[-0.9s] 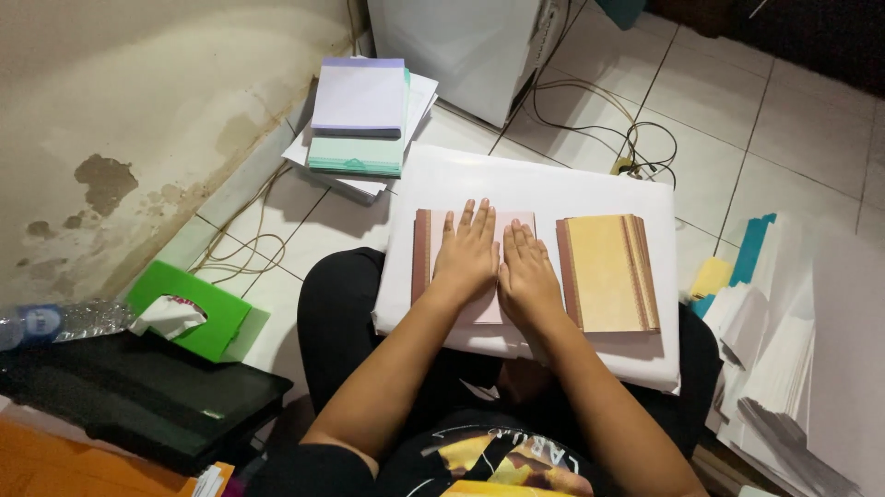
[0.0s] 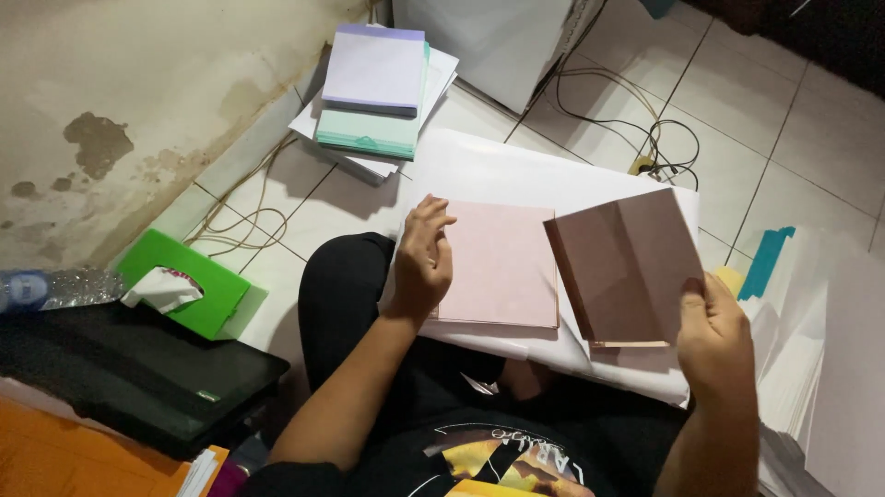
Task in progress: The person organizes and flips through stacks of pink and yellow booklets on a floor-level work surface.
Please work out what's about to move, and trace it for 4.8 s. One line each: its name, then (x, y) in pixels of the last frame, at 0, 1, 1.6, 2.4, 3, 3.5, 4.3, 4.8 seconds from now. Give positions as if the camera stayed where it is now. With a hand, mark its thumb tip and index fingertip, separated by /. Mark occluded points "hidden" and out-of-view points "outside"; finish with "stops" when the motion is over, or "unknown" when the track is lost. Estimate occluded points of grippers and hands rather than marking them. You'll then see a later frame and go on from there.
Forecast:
stack of pink sheets with brown edges: (494, 265) (494, 265) (494, 265) (494, 265) (494, 265) (494, 265) (494, 265) (473, 260)
folded yellow and pink sheet: (625, 269) (495, 260) (488, 260) (490, 257) (492, 263) (496, 260) (491, 260) hidden
left hand: (436, 239)/(454, 222) (465, 261)/(439, 211) (461, 261)/(450, 218) (475, 250)/(457, 215) (498, 225)/(504, 213) (504, 289)/(509, 252) (484, 291)/(485, 252) (414, 231)/(407, 227)
right hand: (694, 280)/(670, 287) (535, 270)/(538, 262) (487, 256)/(488, 220) (504, 259)/(519, 227) (499, 276)/(505, 239) (516, 258)/(520, 223) (495, 252)/(489, 219) (515, 265)/(548, 233)

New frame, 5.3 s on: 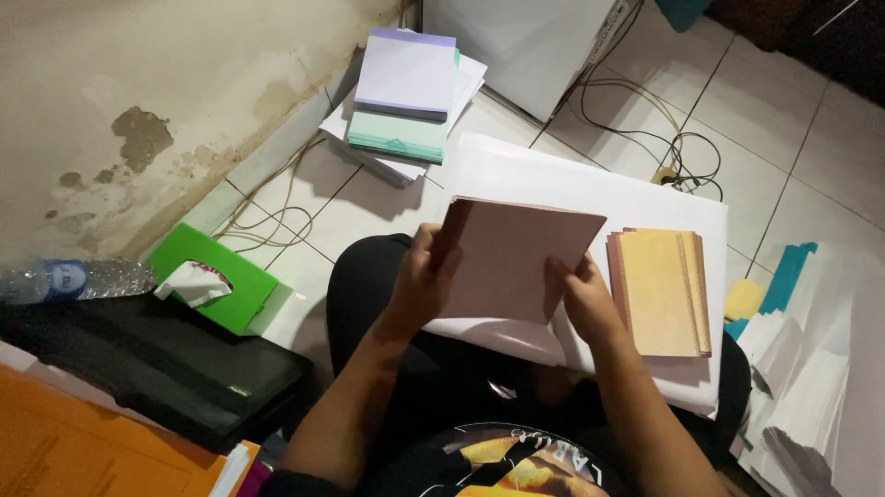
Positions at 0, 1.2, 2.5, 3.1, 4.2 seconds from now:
stack of pink sheets with brown edges: (512, 261) (532, 274) (513, 278) (513, 278) hidden
folded yellow and pink sheet: (660, 293) (660, 293) (656, 288) (620, 247) (526, 271)
left hand: (459, 250)/(452, 244) (493, 259)/(466, 202) (531, 275)/(536, 242) (448, 246)/(459, 226) (493, 282)/(466, 224)
right hand: (552, 265)/(562, 239) (560, 262)/(567, 259) (612, 317)/(673, 292) (669, 265)/(665, 256) (569, 287)/(575, 265)

